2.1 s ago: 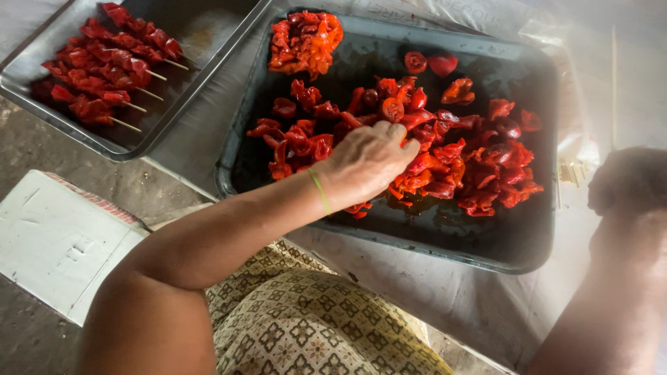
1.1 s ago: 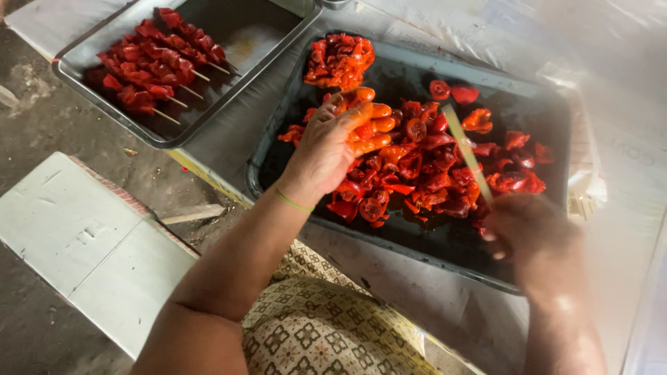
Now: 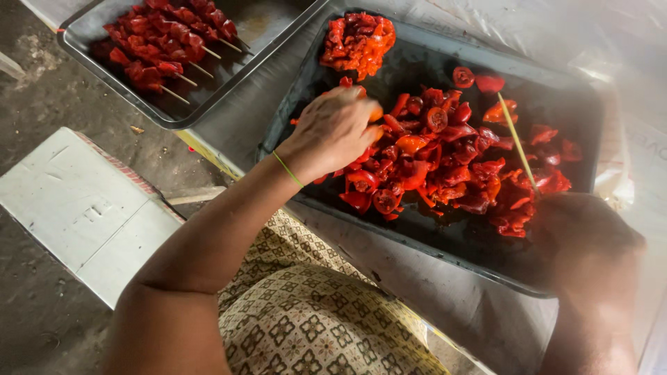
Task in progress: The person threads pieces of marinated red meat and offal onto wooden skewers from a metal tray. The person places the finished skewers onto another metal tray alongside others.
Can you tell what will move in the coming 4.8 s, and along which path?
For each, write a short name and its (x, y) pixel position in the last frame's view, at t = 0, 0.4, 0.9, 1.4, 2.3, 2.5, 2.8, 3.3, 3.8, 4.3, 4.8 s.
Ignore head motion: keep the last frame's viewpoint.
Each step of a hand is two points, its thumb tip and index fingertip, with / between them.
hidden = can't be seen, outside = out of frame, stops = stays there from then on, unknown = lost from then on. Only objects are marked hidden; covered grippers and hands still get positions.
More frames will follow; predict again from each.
wooden skewer: (518, 143) (504, 143) (499, 147) (444, 173) (448, 171) (448, 169) (446, 169) (444, 169) (449, 164) (468, 154) (458, 137)
flat red meat piece: hidden hidden (375, 137) (400, 106) (420, 109) (427, 112) (432, 119) (425, 114) (446, 129) (470, 169) (466, 170)
left hand: (380, 131)/(365, 123) (358, 160)/(354, 148) (379, 141)/(374, 136) (392, 90)/(406, 89) (409, 100)/(419, 86) (416, 106)/(425, 90) (431, 124)/(441, 101) (407, 100)/(425, 87) (429, 125)/(444, 109) (437, 135)/(458, 129) (467, 153)/(476, 152)
right hand: (545, 228)/(541, 215) (541, 230)/(533, 211) (536, 212)/(527, 207) (485, 225)/(475, 219) (484, 223)/(475, 216) (484, 222)/(475, 215) (478, 223)/(470, 217) (474, 223)/(468, 216) (470, 220)/(466, 211) (487, 211)/(479, 208) (486, 213)/(478, 208)

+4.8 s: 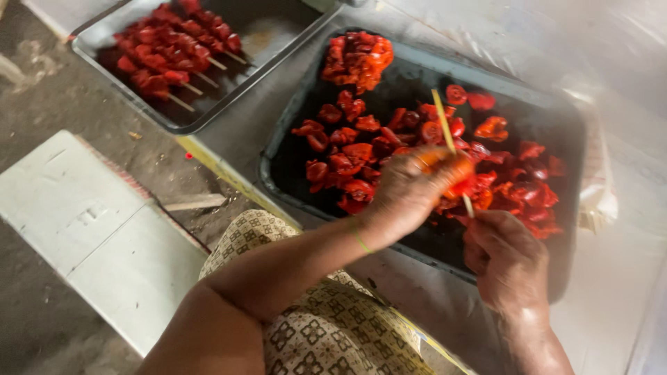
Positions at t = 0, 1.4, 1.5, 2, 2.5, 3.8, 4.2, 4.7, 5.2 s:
wooden skewer: (452, 152) (568, 160) (558, 161) (428, 177) (426, 178) (437, 158) (460, 150) (546, 154) (539, 147)
flat red meat piece: (461, 182) (566, 189) (558, 193) (453, 217) (450, 217) (454, 209) (479, 203) (550, 190) (544, 191)
orange-red meat piece: hidden hidden (370, 141) (369, 104) (386, 112) (443, 179) (466, 172) (544, 156) (538, 156)
red meat chunk: hidden hidden hidden hidden hidden hidden hidden (321, 171) (332, 157)
left hand: (462, 166)/(470, 165) (358, 150)/(360, 149) (363, 149)/(361, 142) (360, 87)/(365, 79) (372, 96)/(376, 85) (443, 178)/(448, 165) (378, 140)/(373, 120) (326, 165)/(323, 151) (339, 172)/(357, 165)
right hand: (479, 223)/(470, 218) (564, 216)/(556, 209) (551, 231)/(550, 233) (473, 236)/(467, 230) (470, 234)/(461, 227) (469, 229)/(462, 221) (497, 226)/(489, 215) (555, 227)/(542, 225) (556, 224)/(545, 214)

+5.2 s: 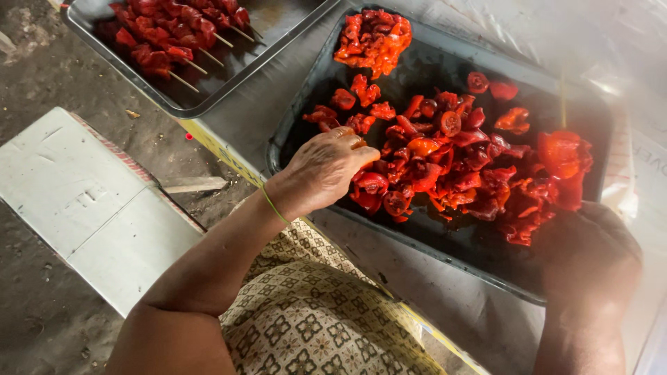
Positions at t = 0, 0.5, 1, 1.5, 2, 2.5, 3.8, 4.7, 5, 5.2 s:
wooden skewer: (565, 144) (475, 154) (416, 177) (423, 172) (425, 169) (428, 166) (439, 163) (658, 179) outside outside
flat red meat piece: (567, 191) (494, 207) (451, 221) (454, 217) (457, 216) (457, 214) (456, 214) (654, 216) outside outside
orange-red meat piece: (564, 154) (481, 175) (429, 194) (433, 189) (436, 187) (439, 185) (445, 184) (664, 180) outside outside
red meat chunk: (345, 145) (359, 130) (364, 106) (376, 112) (388, 116) (402, 122) (441, 152) (659, 149) outside outside
left hand: (351, 161)/(370, 155) (364, 126)/(367, 121) (363, 100)/(369, 91) (375, 108)/(379, 94) (380, 108)/(388, 99) (398, 115)/(405, 104) (431, 132)/(452, 133) (437, 125)/(439, 119) (475, 126)/(477, 127) (473, 129)/(473, 131)
right hand: (577, 226)/(566, 214) (511, 237)/(503, 220) (473, 238)/(464, 232) (473, 237)/(468, 229) (477, 236)/(470, 229) (477, 235)/(468, 228) (471, 230)/(462, 223) (666, 239)/(646, 245) outside outside

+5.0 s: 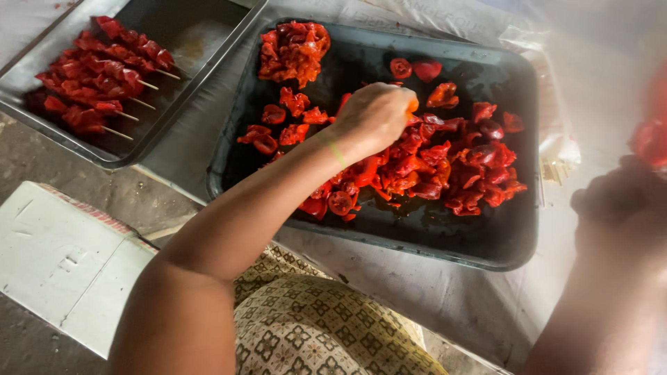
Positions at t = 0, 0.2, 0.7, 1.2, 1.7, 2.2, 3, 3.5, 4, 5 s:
wooden skewer: (657, 109) outside (441, 133) (336, 171) stops
flat red meat piece: (652, 144) (656, 140) (462, 182) (385, 214) (382, 213) (381, 214) (380, 219) (380, 220) (379, 216) (375, 221)
orange-red meat piece: (661, 102) outside (449, 151) (358, 195) (354, 194) (354, 195) (353, 196) (354, 198) (355, 195) (349, 198)
red meat chunk: (632, 80) outside (432, 112) (331, 170) (329, 170) (329, 168) (328, 171) (330, 173) (334, 169) (318, 181)
small red meat piece: hidden hidden (326, 101) (265, 115) (274, 126) (280, 129) (285, 123) (309, 142) (311, 140) (325, 148)
left hand: (401, 110)/(404, 111) (405, 111)/(407, 113) (336, 106)/(334, 91) (273, 117)/(271, 100) (282, 126)/(278, 107) (288, 131)/(283, 108) (281, 117)/(294, 105) (291, 122)/(304, 109) (308, 138)/(311, 120) (293, 123)/(316, 115)
right hand: (640, 176)/(624, 178) (630, 169)/(631, 170) (483, 201)/(476, 194) (426, 222)/(415, 214) (422, 222)/(413, 212) (419, 223)/(409, 217) (416, 225)/(408, 219) (416, 226)/(405, 217) (415, 226)/(405, 217) (409, 227)/(397, 217)

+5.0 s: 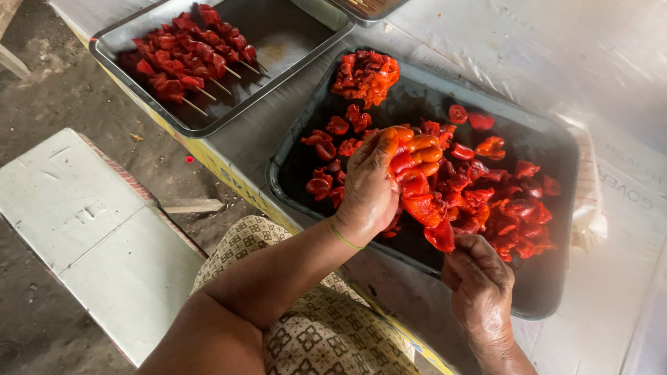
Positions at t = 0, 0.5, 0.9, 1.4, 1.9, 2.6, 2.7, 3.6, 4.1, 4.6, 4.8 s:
wooden skewer: (416, 186) (417, 189) (411, 178) (372, 96) (272, 53) (250, 57) (245, 57) (244, 31) stops
flat red meat piece: (440, 235) (439, 232) (434, 216) (403, 126) (303, 67) (273, 66) (268, 63) (261, 40) stops
orange-red meat piece: (423, 209) (423, 209) (418, 194) (382, 105) (283, 58) (258, 61) (252, 59) (246, 31) stops
red meat chunk: (414, 185) (414, 189) (396, 175) (352, 79) (254, 45) (234, 51) (228, 50) (228, 22) stops
small red meat piece: (402, 162) (404, 166) (391, 152) (340, 58) (249, 40) (222, 48) (218, 46) (209, 29) (202, 14) stops
wooden skewer: hidden hidden hidden hidden hidden hidden hidden hidden (621, 260) (628, 277) (625, 283)
left hand: (390, 133)/(409, 131) (392, 135)/(413, 131) (383, 120)/(403, 118) (251, 128)/(247, 109) (270, 151)/(267, 130) (253, 141)/(252, 119) (258, 140)/(256, 118) (264, 130)/(263, 120) (266, 129)/(262, 116) (367, 125)/(375, 114) (382, 138)/(386, 139)
right hand: (455, 251)/(445, 240) (454, 247)/(446, 236) (454, 235)/(450, 231) (435, 151)/(432, 151) (335, 80)/(333, 82) (293, 76)/(296, 77) (294, 71)/(293, 71) (636, 231)/(640, 232) (637, 298)/(634, 297) (645, 310)/(638, 306) (642, 319)/(638, 317)

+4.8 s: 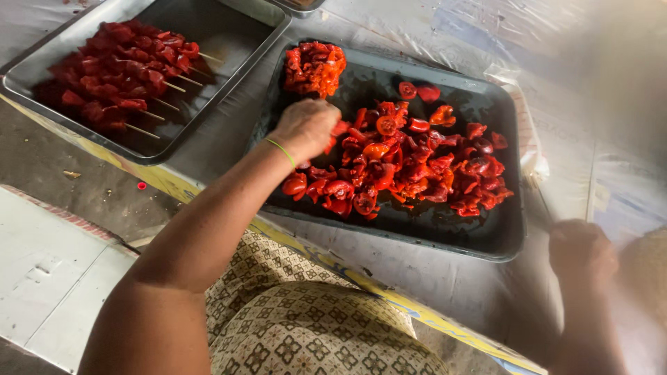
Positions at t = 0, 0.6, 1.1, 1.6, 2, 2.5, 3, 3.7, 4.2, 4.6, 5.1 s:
wooden skewer: (545, 203) (522, 154) (497, 99) (482, 118) (465, 125) (460, 124) (436, 143) (393, 171) stops
glossy red meat piece: hidden hidden hidden hidden hidden hidden (343, 137) (353, 122) (345, 105) (349, 104) (357, 113)
left hand: (325, 123)/(329, 124) (320, 102)/(327, 95) (320, 158)/(323, 155) (336, 160)/(337, 157) (338, 161)/(340, 154) (333, 160)/(336, 155) (348, 115)/(346, 111) (345, 109)/(354, 97) (343, 106)/(353, 94) (352, 111)/(358, 95) (357, 118)/(364, 102)
right hand: (562, 228)/(559, 227) (586, 233)/(577, 238) (536, 160)/(519, 175) (509, 177)/(502, 182) (496, 181)/(490, 183) (491, 186)/(485, 183) (464, 196)/(453, 195) (432, 213)/(424, 210) (436, 216)/(430, 211) (434, 218)/(428, 213) (430, 218)/(423, 212)

